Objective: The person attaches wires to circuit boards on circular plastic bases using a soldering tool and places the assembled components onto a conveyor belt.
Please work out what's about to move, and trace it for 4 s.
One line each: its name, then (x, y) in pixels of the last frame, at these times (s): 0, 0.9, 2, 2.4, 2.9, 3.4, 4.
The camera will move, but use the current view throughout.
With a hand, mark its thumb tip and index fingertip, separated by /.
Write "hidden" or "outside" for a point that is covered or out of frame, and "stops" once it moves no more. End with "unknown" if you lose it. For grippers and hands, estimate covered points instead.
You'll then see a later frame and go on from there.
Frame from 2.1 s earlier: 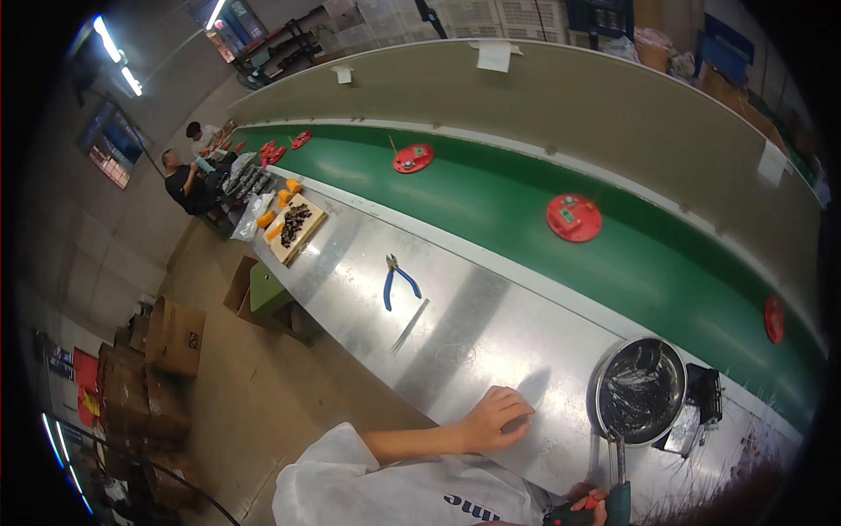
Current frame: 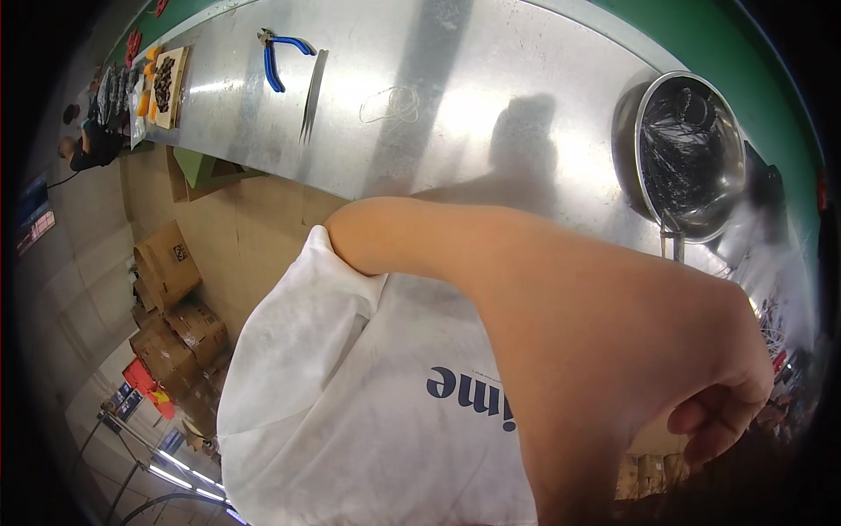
green soldering gun: (673, 247) hidden (654, 330) (662, 331) (663, 331) (661, 332) (652, 332)
left hand: (599, 512)/(673, 395) (607, 491)/(661, 385) (536, 189)/(499, 224) (551, 319)/(443, 372) (601, 298)/(455, 445) (597, 441)/(516, 499) (595, 158)/(539, 133)

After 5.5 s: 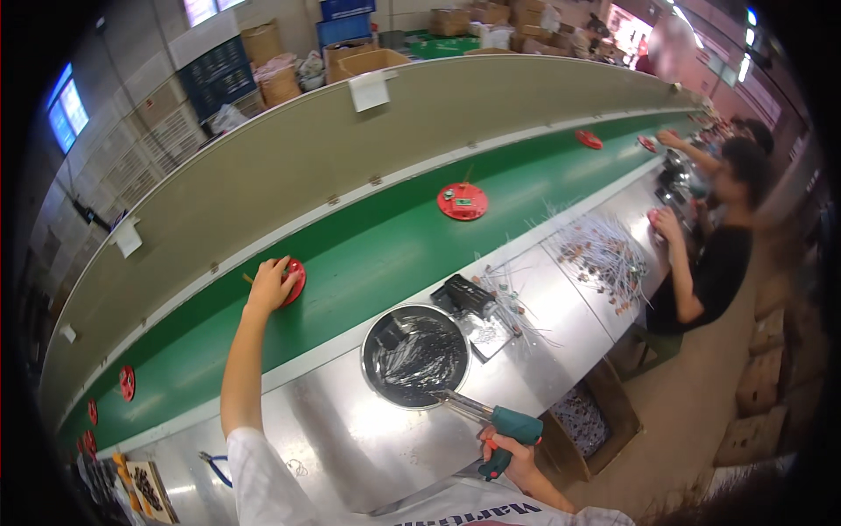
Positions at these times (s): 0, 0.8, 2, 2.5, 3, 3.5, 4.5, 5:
green soldering gun: (514, 425) (524, 419) (521, 411) (466, 418) (454, 412) (423, 423) stops
red round base with circuit board: (285, 280) (368, 445) stops
short thin black wire: hidden hidden (436, 424) (435, 465) hidden hidden hidden hidden
left hand: (295, 273)/(287, 256) (401, 402)/(387, 394) (424, 439)/(426, 434) (428, 478)/(427, 472) (373, 456)/(372, 445) (400, 472)/(402, 466) (393, 474)/(397, 468) (397, 473)/(395, 464)
right hand: (497, 437)/(488, 434) (510, 431)/(500, 430) (505, 424)/(493, 424) (441, 455)/(440, 432) (431, 451)/(430, 425) (406, 460)/(402, 439) stops

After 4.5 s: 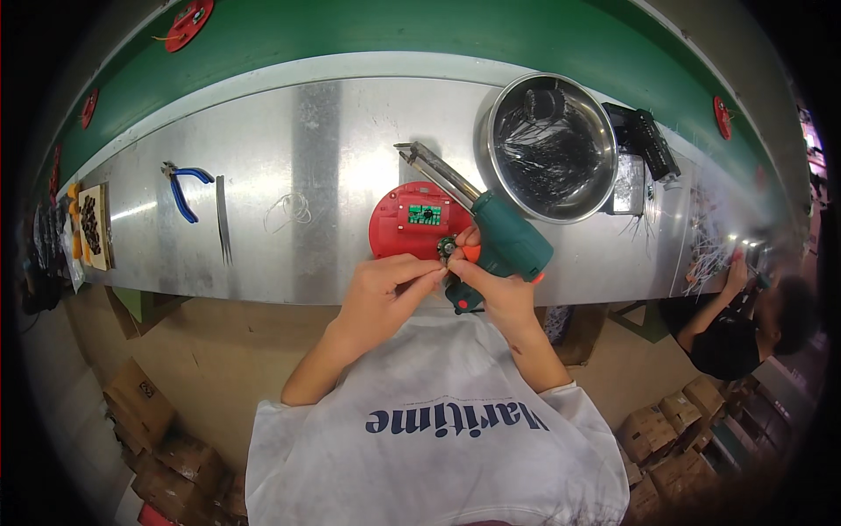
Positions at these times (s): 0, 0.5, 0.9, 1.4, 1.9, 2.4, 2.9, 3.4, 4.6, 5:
green soldering gun: (509, 233) (510, 233) (513, 233) (511, 230) (508, 233) (533, 250) (548, 300) (544, 300) (580, 310) (580, 309)
left hand: (431, 275)/(439, 269) (442, 278)/(445, 265) (446, 280)/(442, 267) (443, 275)/(444, 266) (439, 273)/(442, 265) (422, 254)/(423, 247) (422, 238)/(421, 236) (422, 238)/(421, 236) (414, 238)/(415, 238) (433, 230)/(406, 202)
right hand: (454, 266)/(470, 238) (453, 265)/(468, 238) (458, 262)/(471, 235) (459, 259)/(468, 234) (455, 258)/(465, 234) (489, 263)/(492, 241) (508, 311)/(511, 291) (506, 314)/(512, 300) (559, 322)/(548, 303) (558, 319)/(547, 300)

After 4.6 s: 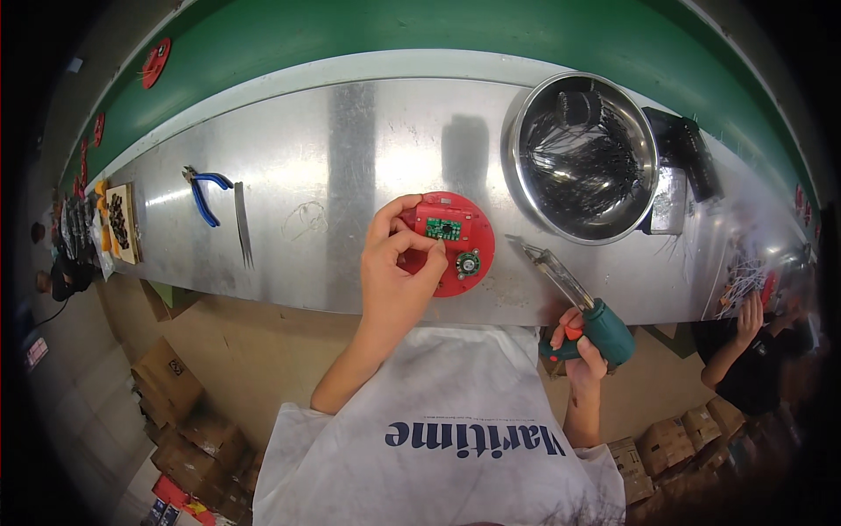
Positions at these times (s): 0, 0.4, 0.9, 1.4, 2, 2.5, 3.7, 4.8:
green soldering gun: (606, 331) (606, 330) (604, 326) (608, 326) (616, 324) (620, 324) (583, 273) (529, 256)
red round base with circuit board: (443, 243) (436, 239) (616, 11) stops
red round base with circuit board: (201, 41) (201, 41) (201, 41) outside (449, 205) stops
left hand: (435, 247)/(436, 247) (454, 240)/(425, 211) outside outside (543, 182)/(562, 163) (568, 180)/(574, 172) (416, 234)/(416, 230) (456, 298)/(462, 286)
right hand: (582, 342)/(573, 320) (582, 339)/(573, 316) (581, 332)/(574, 313) (589, 330)/(578, 312) (602, 328)/(586, 311) (607, 326)/(590, 311) (519, 293)/(544, 254) (469, 286)/(484, 256)

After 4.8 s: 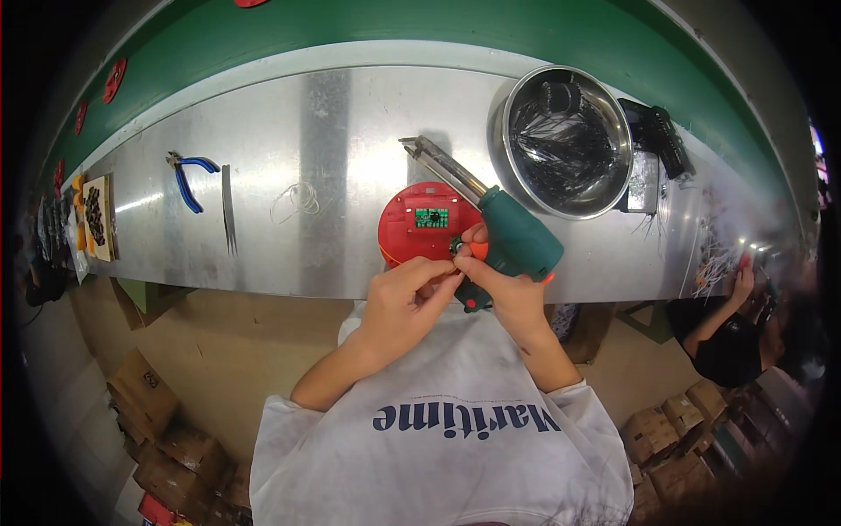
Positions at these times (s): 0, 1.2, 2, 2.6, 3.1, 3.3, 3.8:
green soldering gun: (518, 233) (561, 291) (554, 307) (582, 306) stops
red round base with circuit board: (428, 230) (432, 232) (433, 232) (434, 235) (430, 231) (334, 75) outside
red round base with circuit board: (250, 3) (250, 3) (250, 3) (250, 3) (250, 3) (250, 3) outside
left hand: (448, 278)/(453, 266) (431, 242)/(429, 237) (430, 241)/(429, 237) (428, 247)/(424, 244) (441, 227)/(419, 195) (363, 87)/(347, 55) outside
right hand: (461, 264)/(474, 235) (518, 301)/(517, 290) (514, 315)/(520, 300) (555, 316)/(546, 304) (562, 315)/(553, 297) (559, 312)/(551, 298) (557, 310)/(548, 296)

